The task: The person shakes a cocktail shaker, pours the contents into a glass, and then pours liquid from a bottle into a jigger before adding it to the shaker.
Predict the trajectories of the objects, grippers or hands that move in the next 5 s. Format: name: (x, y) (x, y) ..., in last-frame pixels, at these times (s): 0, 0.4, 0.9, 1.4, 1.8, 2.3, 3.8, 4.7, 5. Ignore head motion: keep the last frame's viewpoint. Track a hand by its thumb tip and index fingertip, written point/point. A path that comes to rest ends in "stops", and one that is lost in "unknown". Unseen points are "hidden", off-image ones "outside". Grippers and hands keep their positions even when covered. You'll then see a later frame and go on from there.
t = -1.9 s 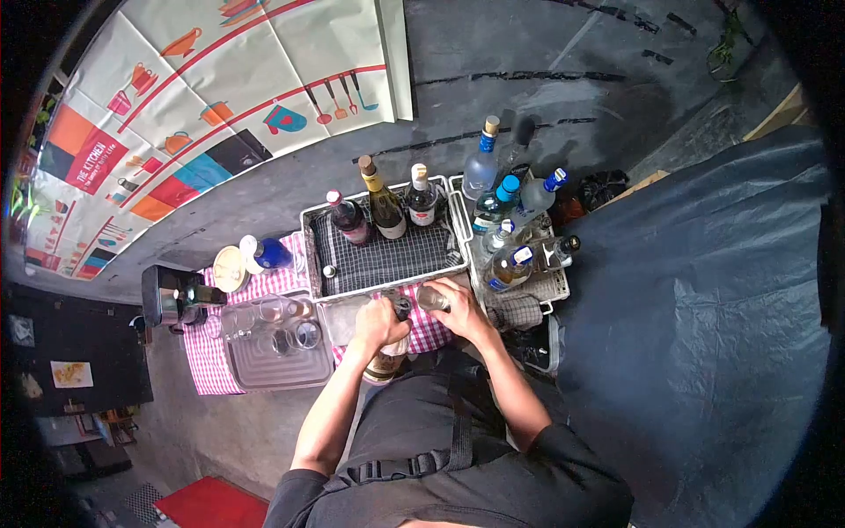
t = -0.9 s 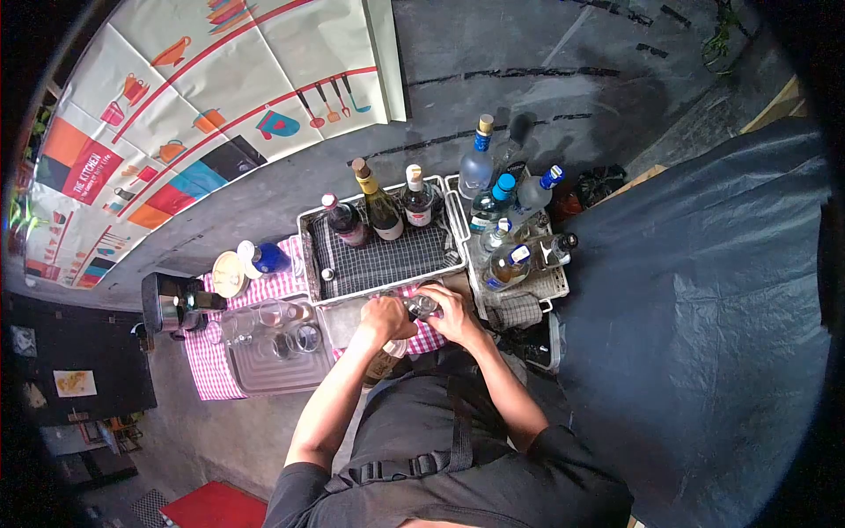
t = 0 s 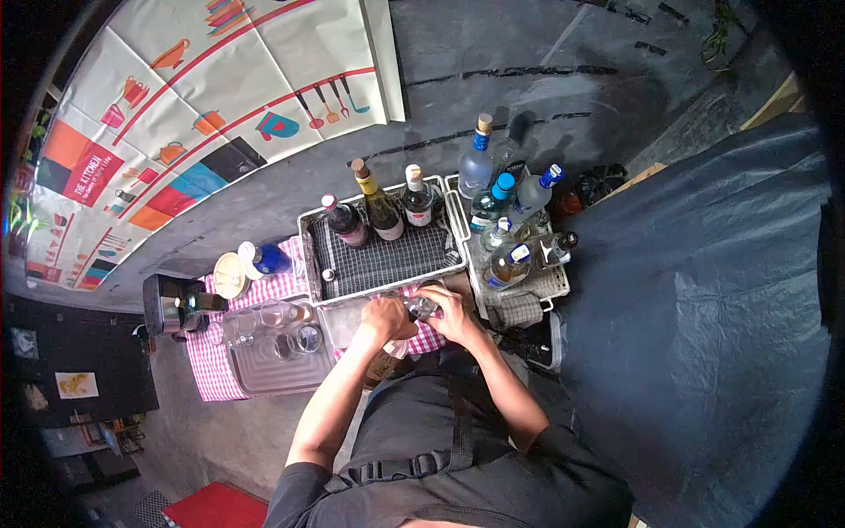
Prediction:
right hand: (428, 317)/(416, 293) (430, 318)/(416, 294) (428, 319)/(417, 294) (428, 318)/(417, 294) (427, 319)/(424, 292) (439, 308)/(435, 280) (434, 318)/(418, 295) (433, 320)/(418, 296) (430, 318)/(426, 292)

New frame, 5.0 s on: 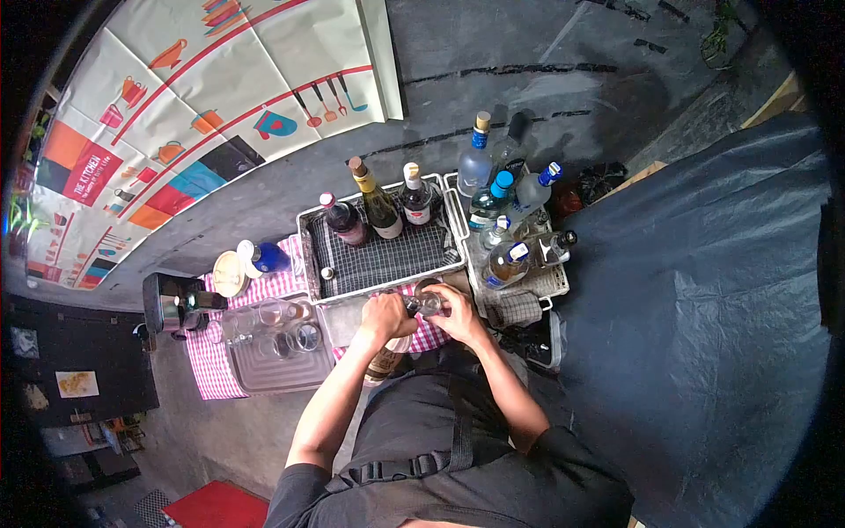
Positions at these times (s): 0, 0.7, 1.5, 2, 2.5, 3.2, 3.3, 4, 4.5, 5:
right hand: (428, 317)/(424, 290) (439, 311)/(430, 281) (434, 314)/(422, 290) (436, 316)/(421, 294) (434, 318)/(420, 294) (431, 312)/(434, 282) (438, 306)/(440, 277) (429, 311)/(422, 283) (436, 312)/(422, 289) (434, 314)/(422, 291)

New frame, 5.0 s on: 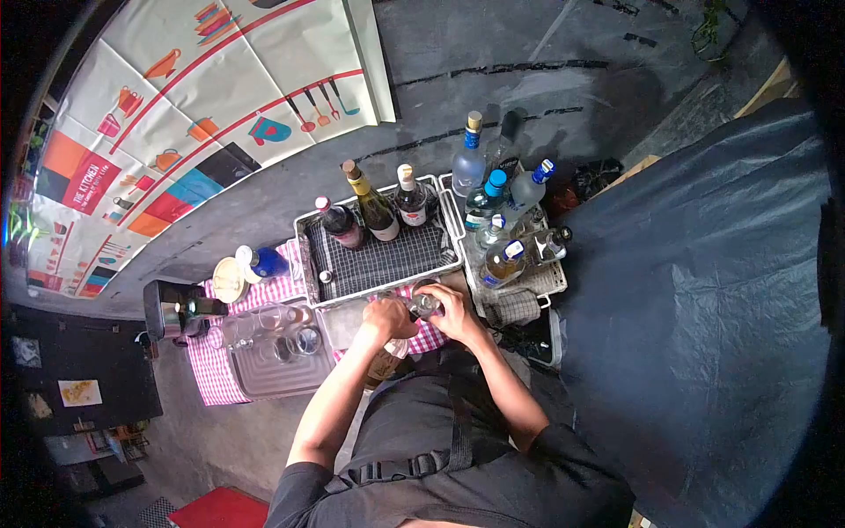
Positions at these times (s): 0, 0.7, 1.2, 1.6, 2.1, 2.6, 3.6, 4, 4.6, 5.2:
right hand: (432, 314)/(419, 292) (430, 315)/(419, 292) (428, 315)/(430, 286) (432, 309)/(429, 283) (428, 310)/(422, 287) (429, 314)/(420, 291) (429, 319)/(416, 296) (427, 318)/(428, 291) (436, 308)/(433, 280) (428, 311)/(424, 286)

